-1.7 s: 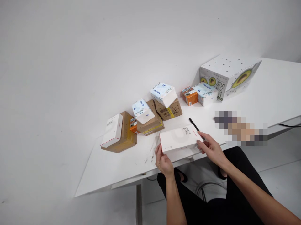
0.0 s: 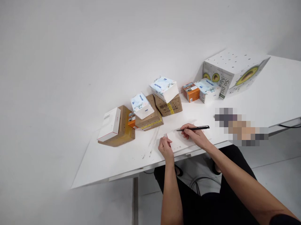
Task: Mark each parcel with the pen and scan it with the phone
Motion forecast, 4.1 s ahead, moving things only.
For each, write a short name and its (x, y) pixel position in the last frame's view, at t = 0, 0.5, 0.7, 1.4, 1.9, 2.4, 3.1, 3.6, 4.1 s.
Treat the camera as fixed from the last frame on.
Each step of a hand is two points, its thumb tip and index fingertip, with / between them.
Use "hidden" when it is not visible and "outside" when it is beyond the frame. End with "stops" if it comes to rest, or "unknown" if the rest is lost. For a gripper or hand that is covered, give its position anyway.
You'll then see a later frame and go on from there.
flat white power bank box: (183, 139) (188, 137) (188, 134) (184, 131) (184, 138) (185, 138) (184, 136) (182, 136) (182, 132)
black pen: (194, 128) (213, 129) (214, 125) (217, 129) (215, 133) (205, 141) (198, 138) (215, 133) (203, 129)
left hand: (164, 138)/(171, 144) (168, 134)/(169, 133) (169, 133)/(171, 133) (163, 140)/(163, 134) (166, 144)/(167, 139) (166, 144)/(168, 139) (166, 144)/(168, 139) (166, 142)/(167, 138) (164, 141)/(165, 136)
right hand: (184, 129)/(181, 130) (201, 124)/(200, 121) (208, 119)/(205, 116) (206, 119)/(204, 119) (204, 123)/(203, 123) (187, 136)/(185, 142) (183, 132)/(187, 141) (205, 126)/(200, 127) (207, 128)/(202, 120)

